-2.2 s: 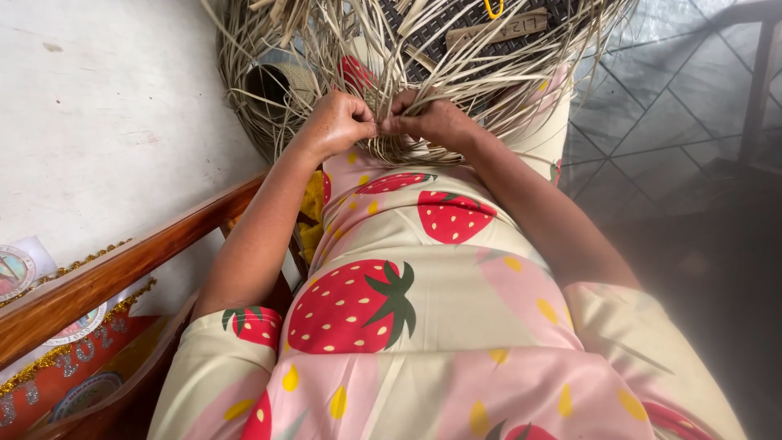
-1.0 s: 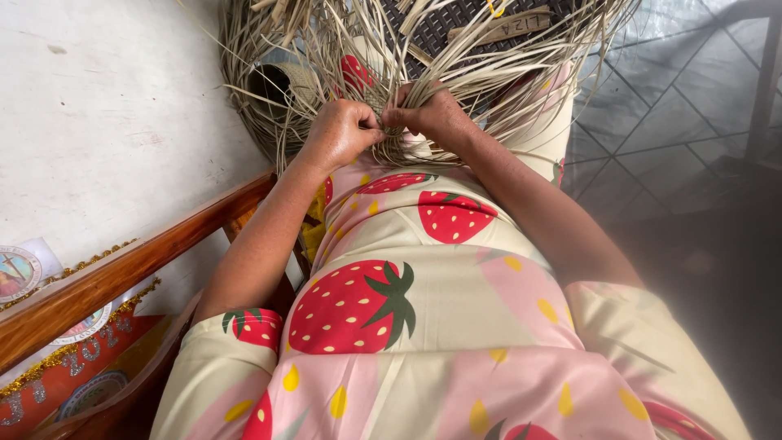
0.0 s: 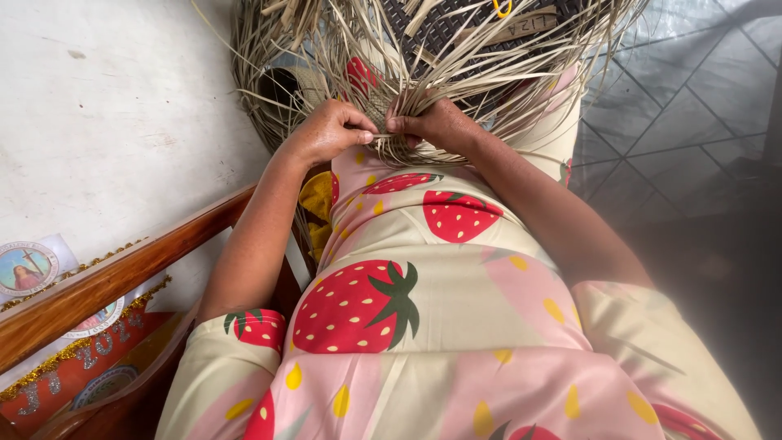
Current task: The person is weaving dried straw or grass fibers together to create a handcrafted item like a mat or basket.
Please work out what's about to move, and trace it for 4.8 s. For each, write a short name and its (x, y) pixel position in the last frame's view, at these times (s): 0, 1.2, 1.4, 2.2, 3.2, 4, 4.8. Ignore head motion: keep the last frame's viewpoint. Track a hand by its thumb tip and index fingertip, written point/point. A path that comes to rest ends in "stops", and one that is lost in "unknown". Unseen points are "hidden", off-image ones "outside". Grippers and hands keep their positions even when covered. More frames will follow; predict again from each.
woven straw piece with long loose strands: (387, 103) (386, 99) (385, 100) (381, 101) (380, 103) stops
right hand: (383, 126)/(386, 122) (375, 121)/(381, 112) (380, 122)/(386, 116) (379, 123)/(387, 117) (380, 123)/(387, 119) (382, 120)/(385, 114) (391, 112)/(393, 106)

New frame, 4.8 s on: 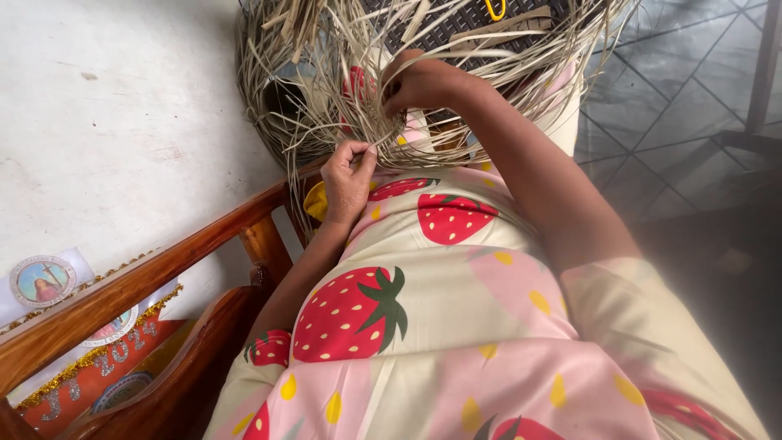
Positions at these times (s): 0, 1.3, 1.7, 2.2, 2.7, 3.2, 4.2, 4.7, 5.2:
left hand: (373, 149)/(372, 151) (351, 142)/(347, 145) (361, 140)/(358, 136) (358, 144)/(348, 146) (357, 142)/(355, 144) (358, 153)/(365, 147) (363, 149)/(362, 140) (366, 150)/(359, 155) (368, 149)/(359, 159)
right hand: (387, 118)/(389, 112) (408, 114)/(407, 124) (413, 119)/(416, 131) (404, 127)/(398, 131) (409, 132)/(402, 140) (408, 136)/(398, 144) (407, 134)/(399, 140) (394, 146)/(384, 138) (391, 125)/(384, 119)

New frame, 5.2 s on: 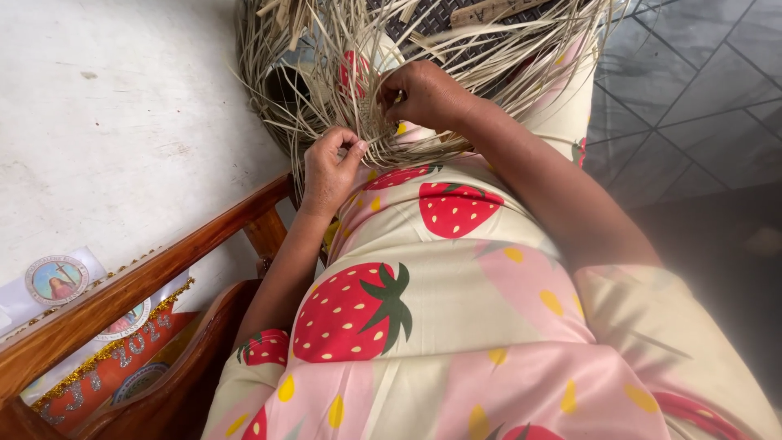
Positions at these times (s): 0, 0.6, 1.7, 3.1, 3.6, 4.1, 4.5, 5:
woven straw piece with long loose strands: (367, 115) (370, 116) (359, 113) (368, 115) (374, 110) (374, 107) (352, 93) (364, 92)
left hand: (365, 142)/(357, 152) (364, 142)/(355, 152) (366, 144)/(367, 139) (375, 142)/(375, 139) (372, 145)/(376, 143) (369, 140)/(372, 136) (355, 130)/(356, 126) (372, 122)/(374, 119)
right hand: (390, 115)/(383, 109) (400, 113)/(384, 109) (368, 139)/(365, 129) (383, 156)/(380, 149) (382, 162)/(398, 153) (383, 160)/(389, 154) (382, 122)/(381, 130) (385, 133)/(393, 130)

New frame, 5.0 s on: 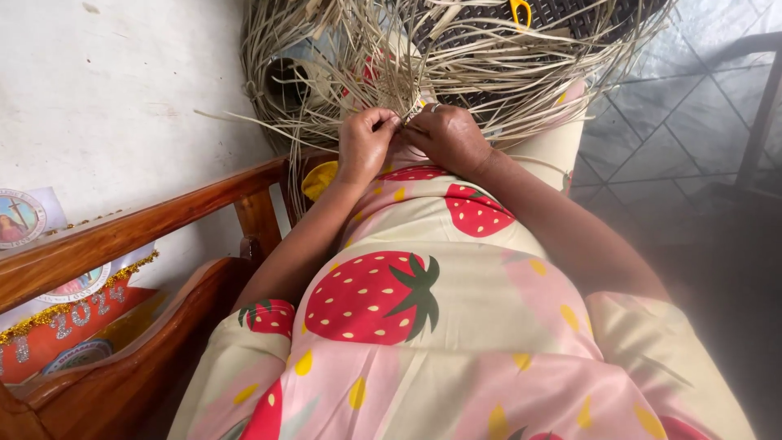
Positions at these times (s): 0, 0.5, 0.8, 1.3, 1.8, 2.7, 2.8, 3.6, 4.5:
left hand: (398, 118)/(400, 115) (401, 124)/(405, 123) (405, 133)/(401, 133) (405, 135)/(404, 133) (403, 131)/(402, 129) (400, 122)/(400, 120) (400, 120)/(402, 117) (403, 130)/(398, 129) (400, 123)/(399, 118)
right hand: (408, 131)/(415, 129) (410, 129)/(412, 128) (408, 113)/(406, 115) (425, 118)/(423, 116) (405, 113)/(409, 111) (411, 138)/(427, 133) (414, 129)/(429, 129) (414, 113)/(411, 113) (405, 145)/(410, 138)

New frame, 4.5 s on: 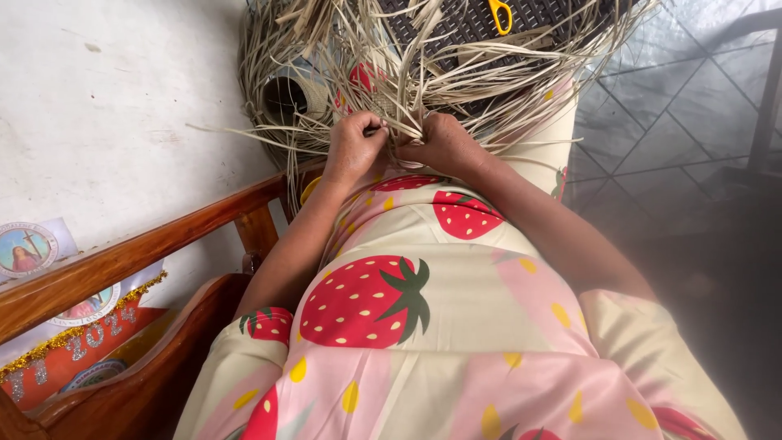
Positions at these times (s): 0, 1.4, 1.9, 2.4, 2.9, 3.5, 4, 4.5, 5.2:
right hand: (394, 154)/(399, 146) (390, 156)/(393, 148) (401, 139)/(397, 123) (396, 131)/(396, 122) (392, 147)/(397, 145) (401, 150)/(403, 143) (397, 141)/(398, 146) (408, 124)/(405, 128) (431, 91)/(446, 97)

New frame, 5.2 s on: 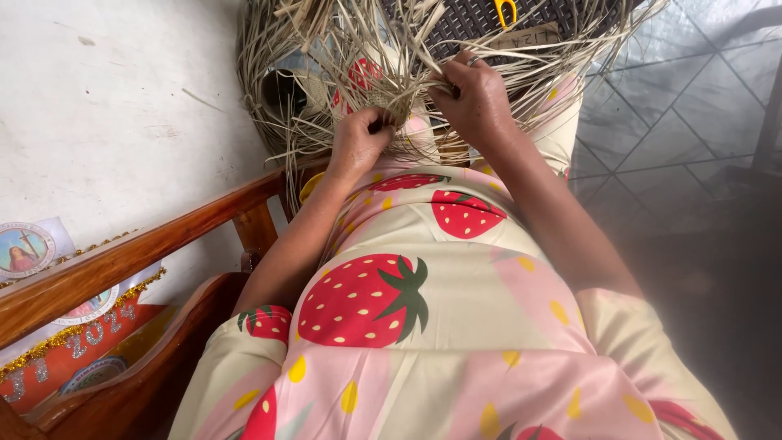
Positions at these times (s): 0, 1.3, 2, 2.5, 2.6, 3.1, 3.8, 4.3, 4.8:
left hand: (392, 130)/(397, 121) (391, 125)/(391, 118) (385, 122)/(377, 131) (396, 116)/(383, 114) (396, 114)/(378, 124) (394, 116)/(380, 133) (389, 131)/(391, 130) (388, 126)/(381, 130) (391, 125)/(392, 115)
right hand: (434, 88)/(449, 95) (394, 142)/(423, 136) (403, 114)/(400, 118) (396, 137)/(407, 123) (397, 133)/(407, 118) (401, 125)/(407, 126) (410, 117)/(419, 107) (410, 114)/(412, 111) (409, 111)/(411, 104)

